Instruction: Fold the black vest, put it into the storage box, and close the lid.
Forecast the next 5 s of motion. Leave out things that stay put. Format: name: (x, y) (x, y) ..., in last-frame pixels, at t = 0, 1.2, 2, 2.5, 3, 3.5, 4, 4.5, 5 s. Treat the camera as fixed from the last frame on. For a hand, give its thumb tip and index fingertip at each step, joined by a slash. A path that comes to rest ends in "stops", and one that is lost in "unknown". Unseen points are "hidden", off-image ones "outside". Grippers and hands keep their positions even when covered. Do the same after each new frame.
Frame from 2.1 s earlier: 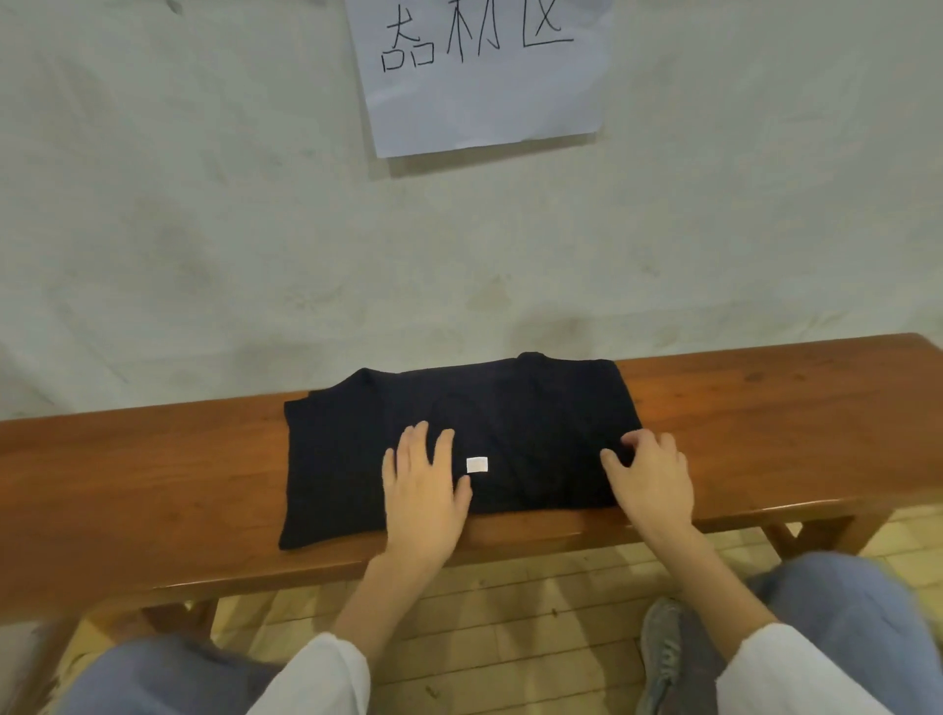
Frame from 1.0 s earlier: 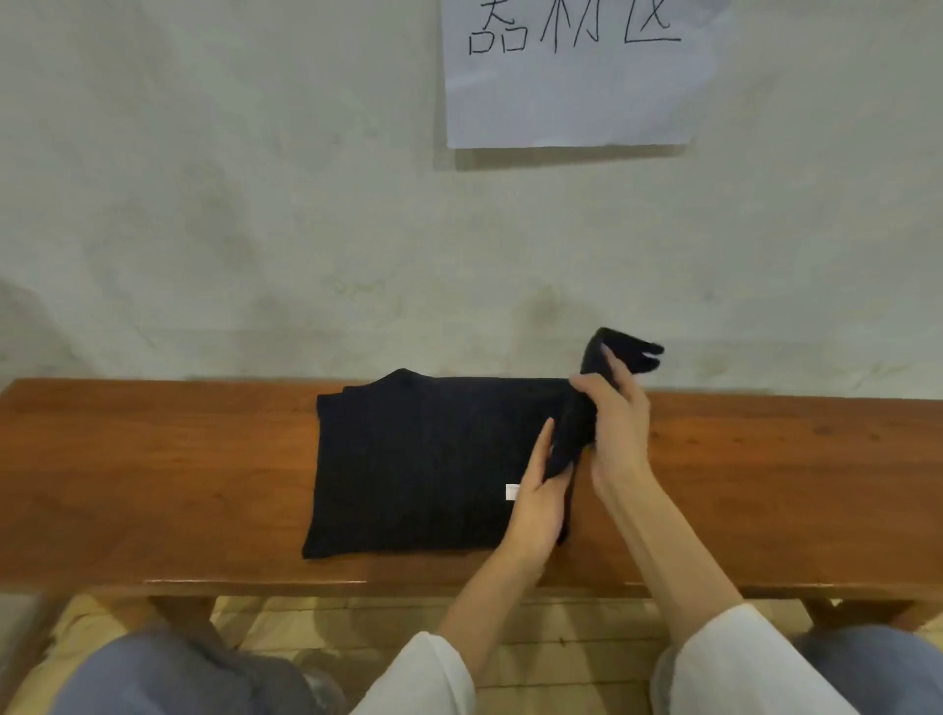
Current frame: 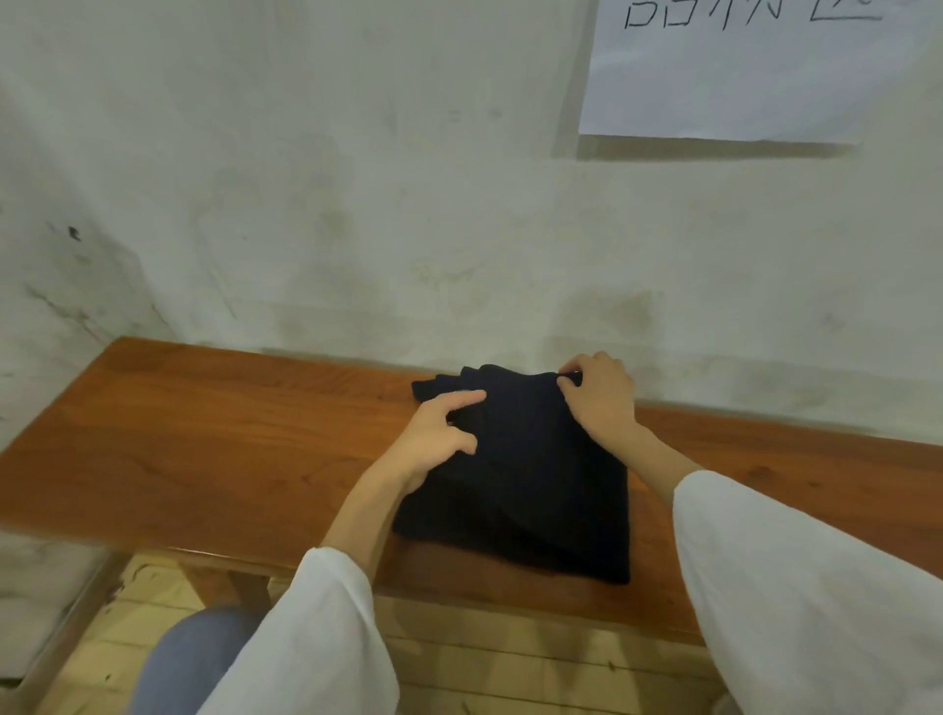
black vest: (523, 469) (508, 467) (519, 467) (522, 481) (551, 514) (745, 557) outside outside outside
left hand: (473, 449)/(490, 391) (417, 396)/(413, 365) (457, 446)/(439, 457) (454, 459)/(439, 410) (599, 444)/(601, 448) (776, 443)/(790, 434) outside outside outside
right hand: (562, 372)/(563, 370) (574, 411)/(593, 375) (580, 442)/(608, 446) (560, 478)/(581, 463) (582, 494)/(595, 469) (816, 509)/(805, 497) outside outside outside

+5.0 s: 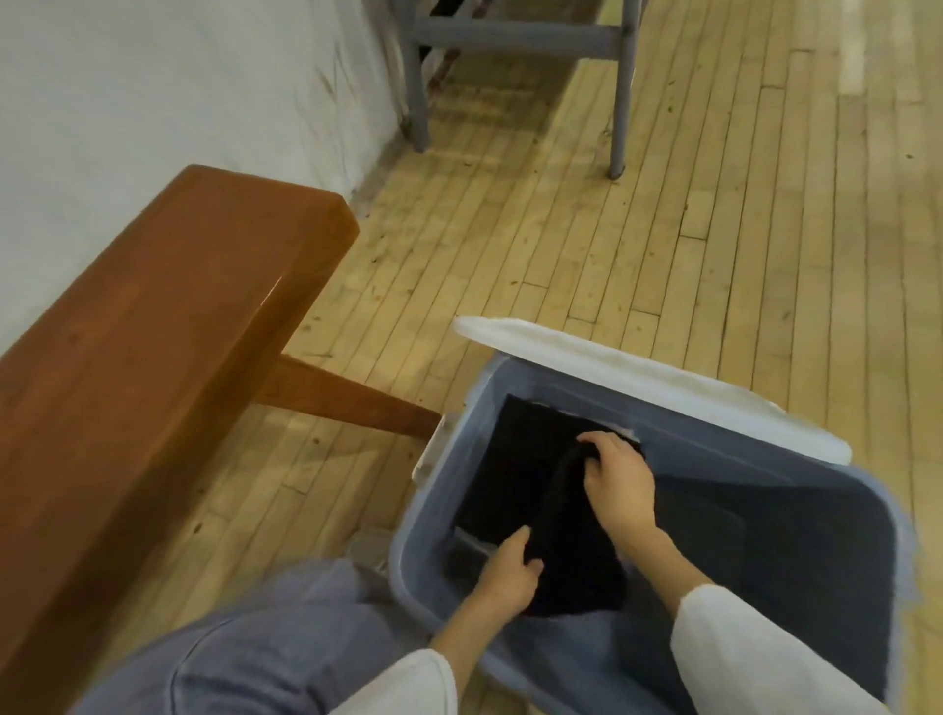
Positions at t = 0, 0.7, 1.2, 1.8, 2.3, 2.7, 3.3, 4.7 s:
black vest: (572, 531) (535, 488) (547, 486) (550, 517) (550, 517) (550, 517) hidden hidden
white plastic box lid: (653, 383) (653, 383) (653, 383) (646, 384) (665, 392) (683, 437) (646, 543) (635, 549)
left hand: (543, 559)/(536, 523) (480, 529)/(457, 497) (574, 558)/(540, 498) (461, 467)/(459, 460) (474, 483)/(479, 497) (454, 403)/(444, 407) (442, 507)/(418, 485) (429, 427)/(432, 452)
right hand: (595, 456)/(581, 433) (514, 403)/(514, 383) (518, 456)/(538, 415) (576, 398)/(598, 350) (638, 394)/(639, 374) (669, 536)/(670, 502) outside/(581, 674) (463, 513)/(497, 433)

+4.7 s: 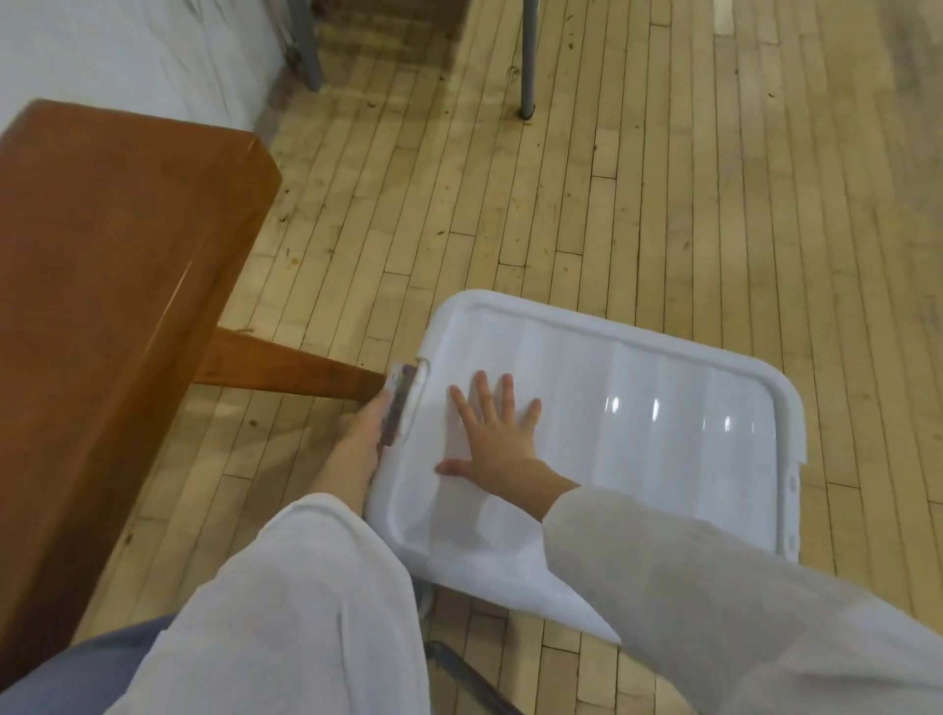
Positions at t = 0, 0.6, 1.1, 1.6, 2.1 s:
white plastic box lid: (592, 464) (598, 459) (565, 459) (569, 457) (559, 452)
left hand: (388, 385)/(393, 410) (418, 400)/(400, 383) (614, 498)/(611, 449) (724, 589)/(714, 521) (716, 596)/(709, 523)
right hand: (437, 462)/(459, 381) (434, 461)/(457, 381) (695, 474)/(687, 459) (779, 517)/(793, 525) (781, 514)/(797, 510)

